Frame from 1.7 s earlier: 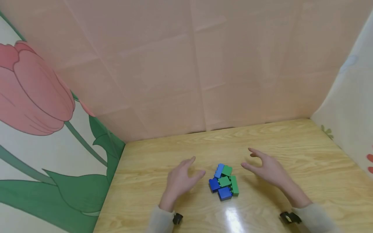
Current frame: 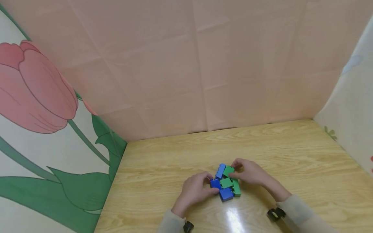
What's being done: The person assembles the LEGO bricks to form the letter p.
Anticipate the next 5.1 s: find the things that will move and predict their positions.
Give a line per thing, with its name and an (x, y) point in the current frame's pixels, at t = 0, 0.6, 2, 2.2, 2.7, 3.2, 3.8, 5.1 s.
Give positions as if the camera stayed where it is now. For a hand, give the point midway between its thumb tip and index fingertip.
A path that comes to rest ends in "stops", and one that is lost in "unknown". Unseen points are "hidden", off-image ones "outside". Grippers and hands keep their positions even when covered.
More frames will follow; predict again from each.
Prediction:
small dark blue square brick: (216, 184) (214, 185) (207, 161) (208, 159) (213, 154) (218, 154) (218, 155) (219, 157)
small green square brick: (228, 171) (230, 169) (235, 160) (234, 159) (235, 158) (233, 154) (227, 150) (219, 150)
left hand: (224, 185) (221, 181) (213, 160) (215, 157) (220, 153) (225, 153) stops
right hand: (237, 173) (238, 168) (243, 159) (242, 158) (243, 157) (241, 153) (235, 148) (226, 148)

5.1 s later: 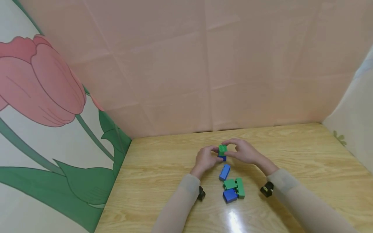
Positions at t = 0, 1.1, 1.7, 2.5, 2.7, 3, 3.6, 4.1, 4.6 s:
right hand: (230, 149) (228, 148) (228, 149) (232, 147) (236, 148) (239, 155) (235, 165) (233, 167) (235, 170)

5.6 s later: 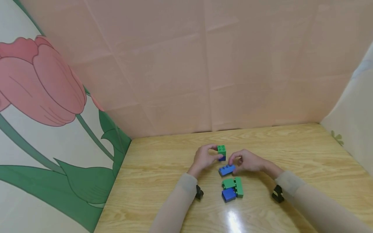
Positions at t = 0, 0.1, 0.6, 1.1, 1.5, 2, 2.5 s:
long light blue brick: (227, 170) (228, 171) (229, 172) (229, 172) (229, 170) (231, 161) (229, 150)
right hand: (238, 171) (239, 172) (239, 172) (236, 171) (236, 170) (238, 162) (237, 151)

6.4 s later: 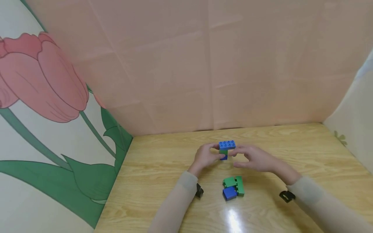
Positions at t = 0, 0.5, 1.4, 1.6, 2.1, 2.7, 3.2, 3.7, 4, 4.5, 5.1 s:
small green square brick: (229, 182) (229, 182) (228, 182) (228, 178) (231, 168) (232, 167) (232, 167) (232, 166) (233, 166) (234, 165) (232, 153)
right hand: (237, 161) (235, 179) (236, 183) (236, 178) (239, 167) (238, 167) (237, 168) (239, 167) (241, 167) (242, 167) (240, 154)

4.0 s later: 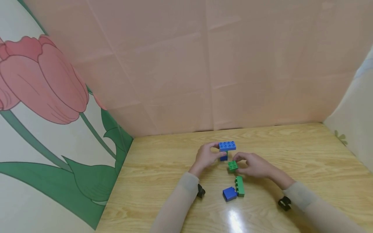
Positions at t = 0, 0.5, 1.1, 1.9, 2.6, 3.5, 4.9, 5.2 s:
small green square brick: (233, 166) (234, 166) (232, 154) (225, 143) stops
right hand: (241, 167) (242, 167) (240, 154) (233, 142) (231, 139) (230, 140) (242, 151) (243, 165)

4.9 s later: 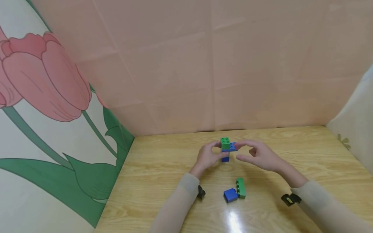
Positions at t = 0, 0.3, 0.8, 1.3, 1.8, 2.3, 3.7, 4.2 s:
small dark blue square brick: (231, 195) (231, 195) (231, 195) (231, 195) (231, 193) (231, 189) (225, 192) (229, 176)
right hand: (243, 152) (244, 166) (241, 190) (240, 194) (240, 193) (237, 187) (231, 194) (236, 177)

